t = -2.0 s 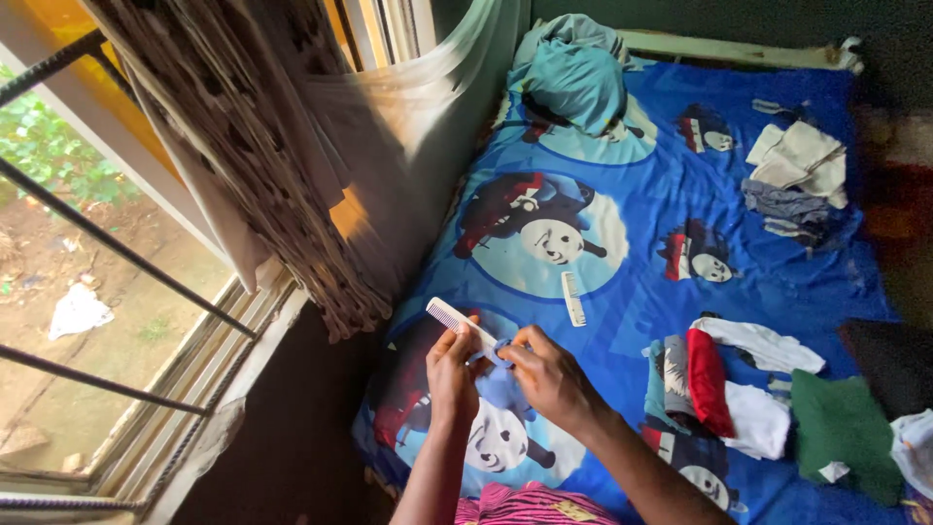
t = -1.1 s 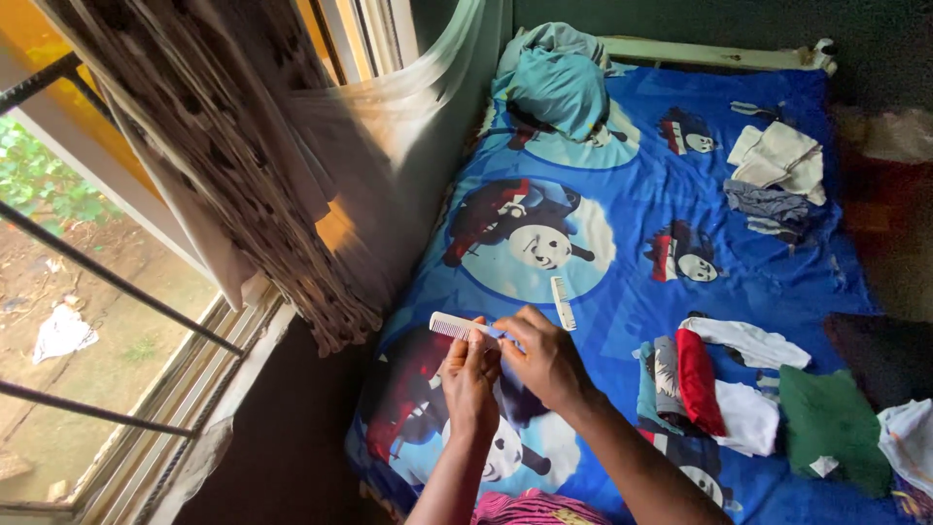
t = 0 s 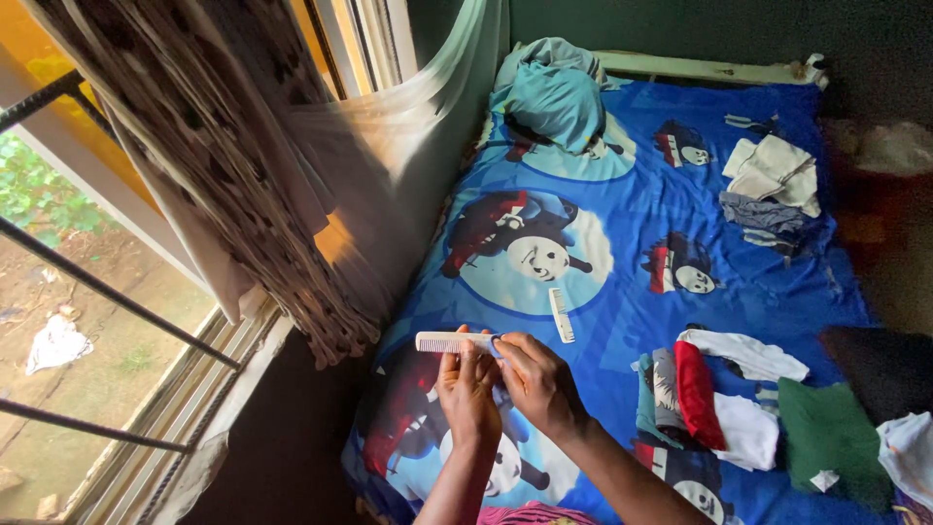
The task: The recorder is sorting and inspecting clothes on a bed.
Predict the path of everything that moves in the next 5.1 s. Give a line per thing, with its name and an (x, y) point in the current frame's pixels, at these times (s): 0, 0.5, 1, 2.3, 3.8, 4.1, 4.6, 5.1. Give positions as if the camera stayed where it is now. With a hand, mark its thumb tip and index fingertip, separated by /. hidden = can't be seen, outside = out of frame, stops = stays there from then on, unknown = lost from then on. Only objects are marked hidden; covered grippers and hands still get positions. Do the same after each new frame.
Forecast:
small blue cloth: (506, 388) (501, 389) (505, 392) (510, 389) (506, 381) (509, 382) (509, 380) (528, 389)
right hand: (506, 362)/(499, 340) (507, 354)/(496, 342) (507, 347)/(496, 337) (511, 348)/(498, 334) (515, 351)/(504, 339) (511, 355)/(507, 334) (520, 350)/(510, 337) (542, 337)/(541, 329)

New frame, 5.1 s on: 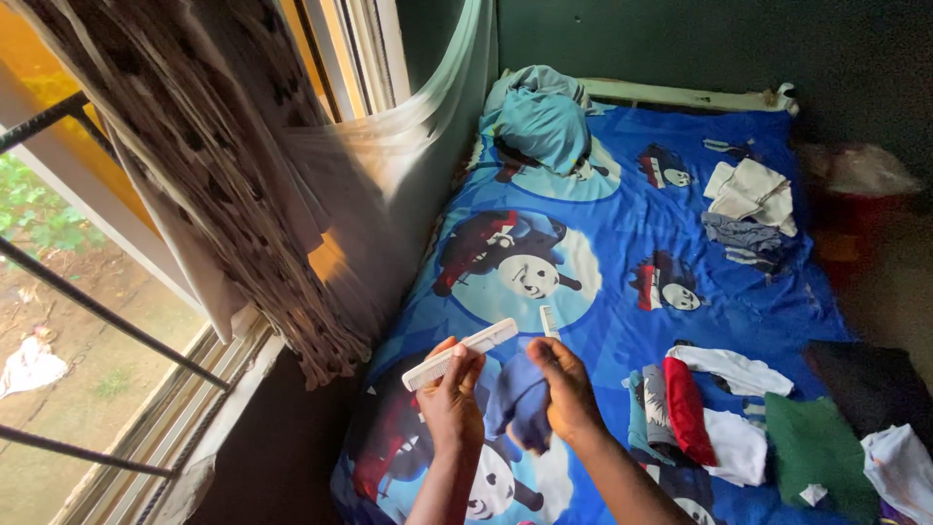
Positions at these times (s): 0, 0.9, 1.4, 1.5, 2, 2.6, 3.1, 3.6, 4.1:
pale pink comb: (461, 353) (488, 357) (497, 357) (497, 358) (490, 357) (497, 360) (489, 355) (498, 359) (499, 360)
left hand: (455, 351)/(452, 340) (490, 355)/(495, 359) (498, 366)/(500, 373) (497, 367)/(500, 371) (490, 361)/(490, 352) (499, 370)/(496, 352) (488, 363)/(487, 348) (493, 371)/(495, 355) (495, 373)/(492, 357)
right hand: (530, 348)/(529, 340) (542, 325)/(528, 330) (508, 345)/(513, 339) (509, 345)/(515, 338) (510, 348)/(506, 347) (505, 356)/(517, 345) (501, 362)/(500, 361) (502, 358)/(516, 358) (509, 360)/(521, 358)

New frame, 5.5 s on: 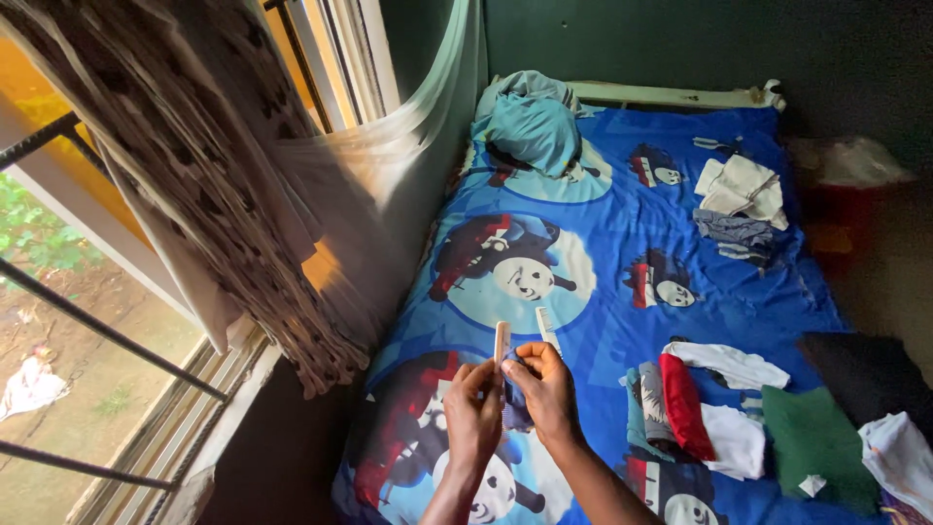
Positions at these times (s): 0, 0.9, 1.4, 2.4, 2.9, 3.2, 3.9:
pale pink comb: (499, 365) (494, 370) (499, 368) (488, 359) (488, 355) (493, 350) (479, 357)
left hand: (499, 375)/(497, 362) (491, 380)/(495, 371) (494, 384)/(494, 370) (484, 368)/(481, 361) (481, 367)/(480, 354) (485, 364)/(483, 351) (466, 374)/(469, 349)
right hand: (509, 363)/(517, 352) (533, 351)/(536, 346) (514, 345)/(520, 331) (519, 359)/(506, 348) (523, 360)/(518, 354) (510, 361)/(504, 352) (499, 357)/(499, 348)

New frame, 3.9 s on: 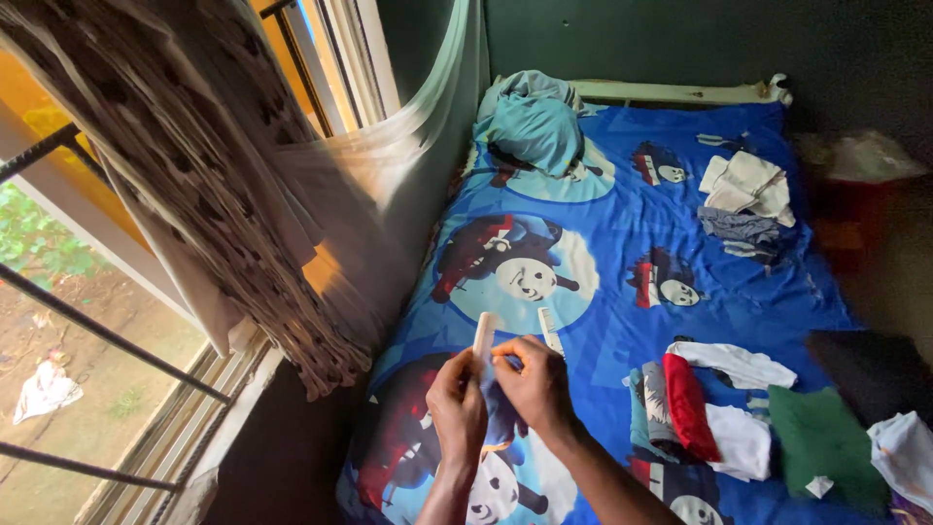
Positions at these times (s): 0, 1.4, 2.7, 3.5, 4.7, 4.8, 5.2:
pale pink comb: (481, 359) (491, 367) (495, 373) (493, 370) (468, 373) stops
left hand: (468, 375)/(471, 351) (485, 368)/(485, 357) (488, 377)/(486, 363) (489, 374)/(486, 362) (491, 367)/(498, 371) stops
right hand: (501, 359)/(501, 349) (509, 352)/(510, 346) (503, 362)/(507, 333) (514, 348)/(521, 326) (517, 357)/(513, 346) stops

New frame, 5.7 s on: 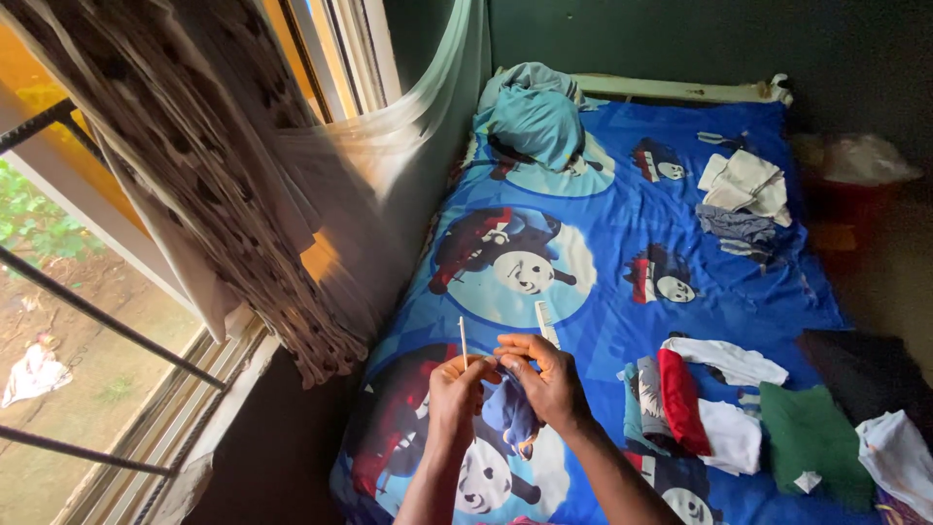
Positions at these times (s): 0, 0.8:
right hand: (508, 358)/(504, 339) (532, 346)/(523, 334)

